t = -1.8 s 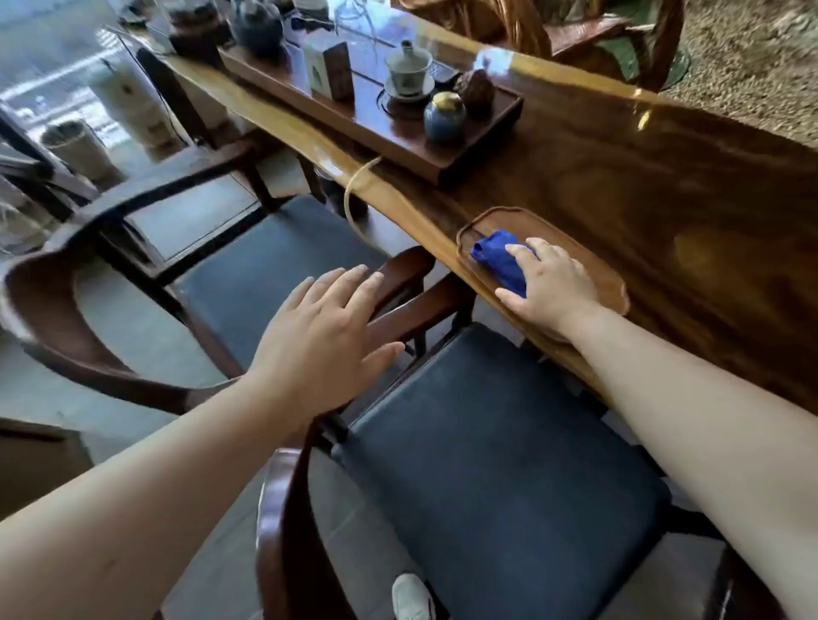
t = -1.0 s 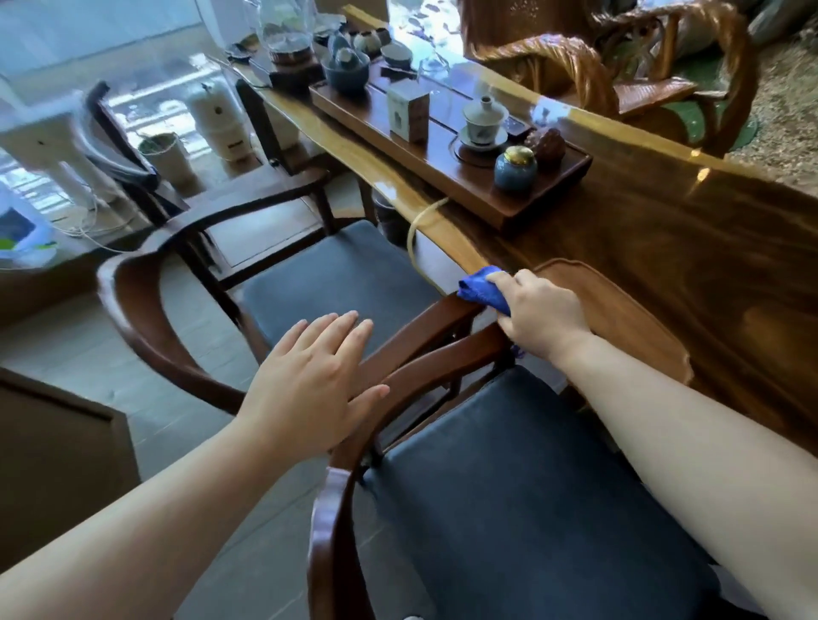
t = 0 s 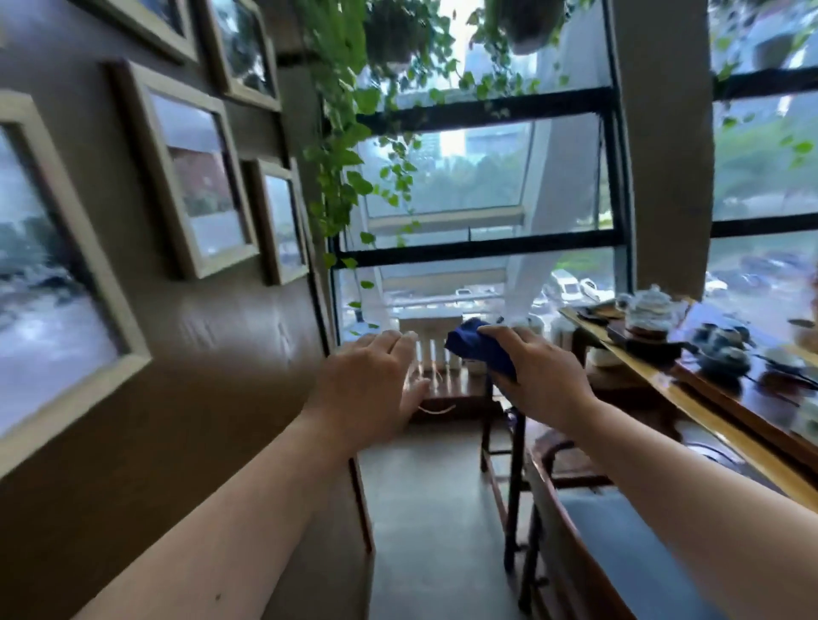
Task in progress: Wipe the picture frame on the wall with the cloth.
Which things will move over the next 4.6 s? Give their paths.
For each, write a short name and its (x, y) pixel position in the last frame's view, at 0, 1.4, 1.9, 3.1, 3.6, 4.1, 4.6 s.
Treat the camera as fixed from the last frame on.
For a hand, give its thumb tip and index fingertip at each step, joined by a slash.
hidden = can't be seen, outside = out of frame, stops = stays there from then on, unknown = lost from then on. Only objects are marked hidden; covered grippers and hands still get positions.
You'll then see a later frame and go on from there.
blue cloth: (478, 345) (288, 194) (287, 197) (288, 234) (291, 253) (305, 257) (300, 223)
left hand: (419, 397)/(403, 353) (285, 198)/(273, 150) (280, 205)/(268, 158) (276, 202)/(267, 160) (277, 201)/(265, 162) (274, 201)/(266, 162) (279, 180)/(264, 156)
right hand: (489, 371)/(481, 327) (288, 213)/(286, 182) (291, 214)/(288, 190) (296, 251)/(284, 229) (301, 270)/(285, 251) (318, 270)/(303, 257) (311, 237)/(297, 216)

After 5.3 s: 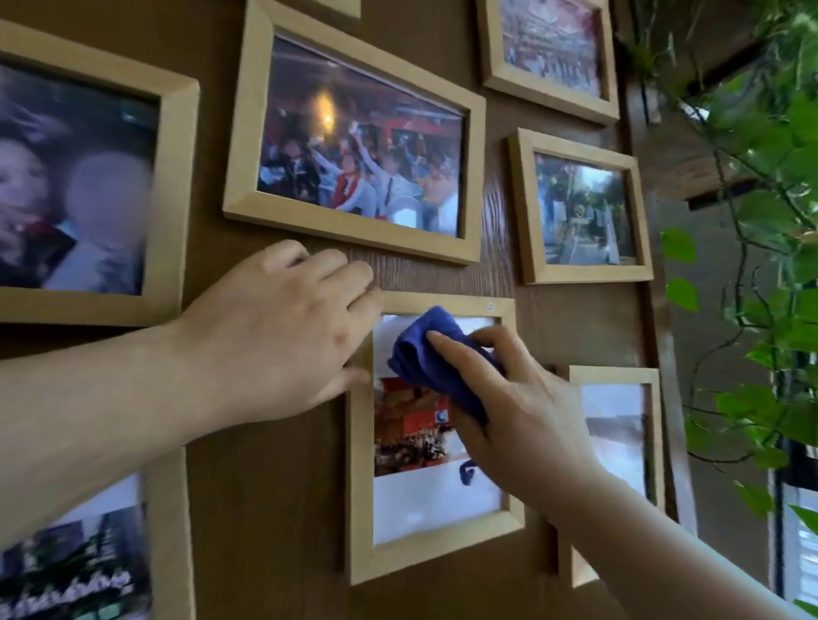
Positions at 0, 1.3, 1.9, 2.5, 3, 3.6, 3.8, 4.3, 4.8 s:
blue cloth: (435, 358) (485, 390) (438, 457) (414, 544) (507, 509) (418, 210) (370, 109) (345, 100) (314, 112)
left hand: (360, 370)/(348, 301) (362, 389)/(362, 294) (363, 390)/(364, 290) (362, 389)/(364, 289) (365, 389)/(372, 287) (315, 209)/(295, 130) (306, 198)/(268, 67) (311, 200)/(262, 57) (311, 199)/(266, 59)
right hand: (449, 395)/(440, 331) (494, 433)/(484, 382) (454, 518)/(436, 447) (442, 583)/(402, 525) (525, 552)/(499, 493) (430, 256)/(422, 187) (381, 150)/(371, 75) (365, 137)/(346, 67) (334, 163)/(299, 89)

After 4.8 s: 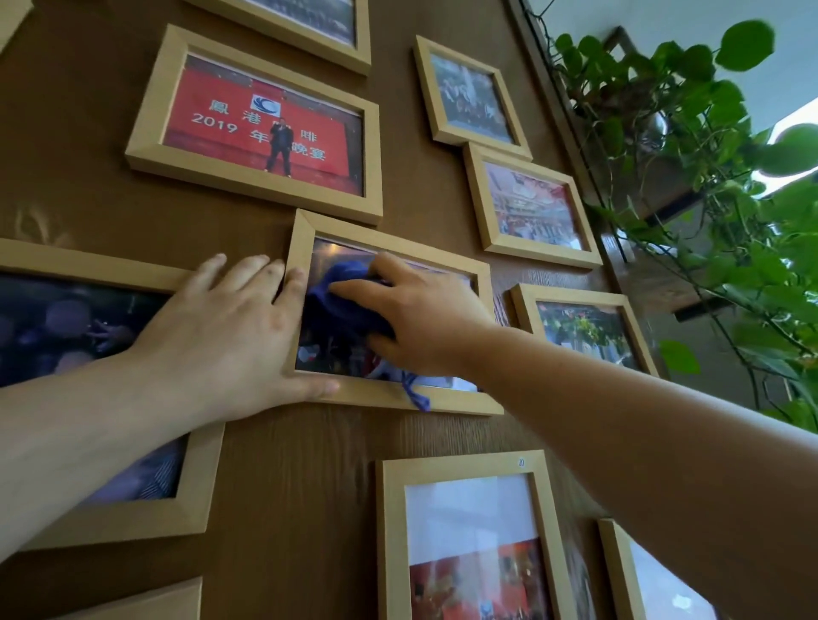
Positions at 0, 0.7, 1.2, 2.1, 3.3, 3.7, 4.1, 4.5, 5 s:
blue cloth: (348, 294) (343, 335) (405, 349) (515, 342) (600, 317) (591, 330) (627, 344) (573, 355) (626, 378)
left hand: (349, 380)/(309, 258) (350, 381)/(305, 263) (346, 382)/(302, 262) (370, 387)/(356, 290) (573, 381)/(537, 302) stops
right hand: (364, 334)/(336, 277) (373, 371)/(336, 322) (422, 371)/(393, 323) (551, 370)/(504, 333) (618, 343)/(586, 307) (602, 353)/(580, 314) (639, 365)/(614, 332) (591, 376)/(557, 344) (638, 387)/(609, 362)

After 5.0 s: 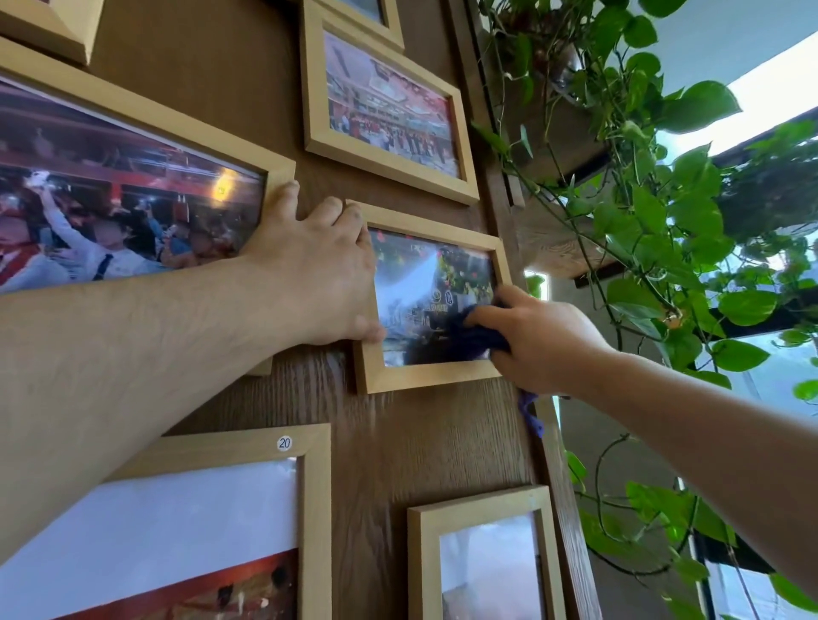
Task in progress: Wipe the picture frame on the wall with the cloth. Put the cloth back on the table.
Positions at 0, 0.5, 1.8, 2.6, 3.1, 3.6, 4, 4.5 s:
blue cloth: (477, 332) (439, 349) (483, 419) hidden hidden hidden hidden hidden
left hand: (390, 329)/(368, 224) (392, 329)/(366, 224) (363, 475)/(364, 367) unknown
right hand: (488, 343)/(461, 312) (455, 348)/(414, 333) (532, 452)/(478, 376) unknown

